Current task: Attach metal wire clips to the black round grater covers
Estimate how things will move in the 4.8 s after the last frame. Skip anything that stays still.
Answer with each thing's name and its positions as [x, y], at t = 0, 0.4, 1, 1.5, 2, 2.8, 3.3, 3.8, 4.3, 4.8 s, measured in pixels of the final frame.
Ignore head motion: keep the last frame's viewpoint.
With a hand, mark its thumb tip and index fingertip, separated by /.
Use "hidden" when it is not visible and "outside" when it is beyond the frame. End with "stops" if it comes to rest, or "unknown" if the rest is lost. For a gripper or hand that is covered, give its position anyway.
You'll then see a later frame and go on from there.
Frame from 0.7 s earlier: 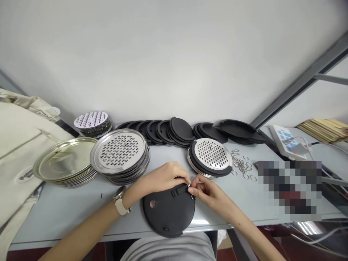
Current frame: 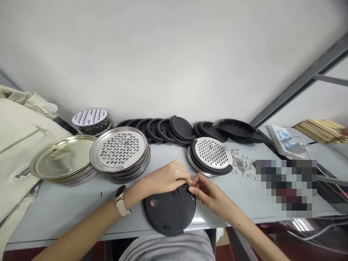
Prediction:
black round grater cover: [170, 203] [170, 203] [169, 203] [169, 203] [170, 201] [181, 188] [177, 194] [180, 201] stops
metal wire clip: [191, 190] [191, 189] [191, 189] [191, 192] [192, 188] [187, 168] [182, 164] [180, 165] [177, 166] [177, 167]
left hand: [190, 182]/[190, 188] [188, 182]/[189, 188] [187, 182]/[189, 191] [188, 183]/[189, 190] [188, 181]/[188, 187] [180, 166]/[184, 171] [178, 163]/[181, 166] [174, 166]/[178, 167] [174, 167]/[176, 168] [173, 167]/[174, 171]
right hand: [189, 185]/[194, 188] [189, 186]/[195, 189] [189, 187]/[196, 192] [193, 191]/[198, 195] [191, 216]/[183, 208] [207, 203]/[194, 199] [188, 198]/[187, 181] [199, 198]/[189, 184] [187, 176]/[179, 167] [188, 176]/[178, 166]

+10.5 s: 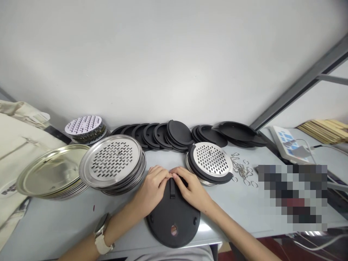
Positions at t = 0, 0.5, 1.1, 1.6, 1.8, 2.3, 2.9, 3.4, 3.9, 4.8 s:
black round grater cover: [173, 212] [172, 211] [171, 206] [171, 207] [171, 207] [171, 206] [171, 205] [170, 205] [170, 208] [171, 209]
right hand: [174, 174]/[168, 177] [169, 174]/[164, 180] [172, 172]/[168, 178] [170, 169]/[166, 171] [169, 170]/[165, 170] [169, 170]/[164, 164] [170, 171]/[164, 164] [171, 172]/[163, 164] [170, 171]/[162, 169] [173, 179]/[169, 177]

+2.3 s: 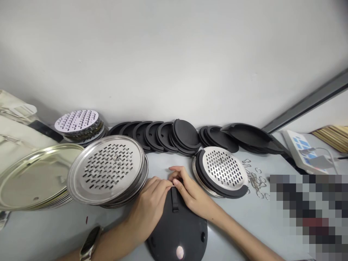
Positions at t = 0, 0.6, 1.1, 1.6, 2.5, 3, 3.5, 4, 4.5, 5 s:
black round grater cover: [177, 225] [177, 225] [177, 224] [176, 228] [177, 230] [177, 232] [178, 235] stops
metal wire clip: hidden hidden hidden hidden [175, 185] [177, 185] [174, 189] [177, 192] [176, 185] [178, 191]
left hand: [167, 187]/[172, 192] [169, 187]/[174, 195] [169, 186]/[174, 195] [170, 186]/[175, 191] [167, 186]/[173, 188] [169, 194]/[172, 185] [168, 191]/[174, 194] [168, 195]/[176, 198] [171, 197]/[170, 179] [174, 191]/[177, 193]
right hand: [175, 179]/[169, 171] [175, 180]/[168, 171] [176, 181]/[168, 172] [176, 180]/[167, 177] [180, 191]/[174, 188] [183, 189]/[176, 185] [178, 190]/[176, 192] [179, 191]/[185, 205] [181, 188]/[186, 199] [181, 189]/[189, 202]

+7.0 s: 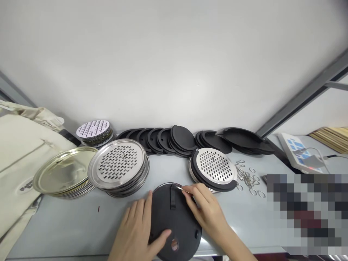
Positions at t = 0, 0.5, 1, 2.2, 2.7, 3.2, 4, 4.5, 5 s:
black round grater cover: [174, 221] [178, 220] [164, 192] [174, 214] stops
metal wire clip: [179, 188] [190, 191] [188, 182] [184, 185] stops
left hand: [163, 227]/[155, 193] [164, 206]/[161, 191] [166, 175]/[169, 166] [165, 186]/[164, 182] [165, 186]/[163, 181] [166, 185]/[164, 182] stops
right hand: [187, 195]/[182, 192] [194, 198]/[190, 198] [191, 186]/[189, 187] [189, 191]/[187, 192] [193, 193]/[186, 185] [194, 195]/[186, 184] [193, 196]/[186, 188] stops

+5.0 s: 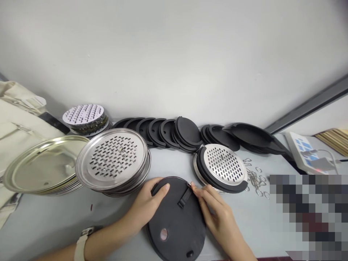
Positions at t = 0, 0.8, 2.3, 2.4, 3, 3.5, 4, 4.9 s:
black round grater cover: [177, 218] [177, 218] [182, 222] [181, 223] [181, 228] [179, 226] [179, 225] [175, 216]
metal wire clip: [190, 184] [191, 185] [194, 185] [193, 186] [191, 188] [192, 187] [192, 187] [184, 177]
left hand: [170, 182]/[168, 180] [169, 181]/[166, 179] [168, 192]/[173, 183] [168, 193]/[173, 183] [180, 190]/[192, 187] [188, 183]/[193, 190] [186, 183]/[194, 188] [176, 177]/[183, 182]
right hand: [200, 197]/[190, 190] [201, 199]/[192, 190] [203, 195]/[194, 186] [202, 195]/[193, 186] [202, 197]/[191, 185] [200, 196]/[194, 192] [200, 196]/[196, 196] [197, 188]/[184, 177]

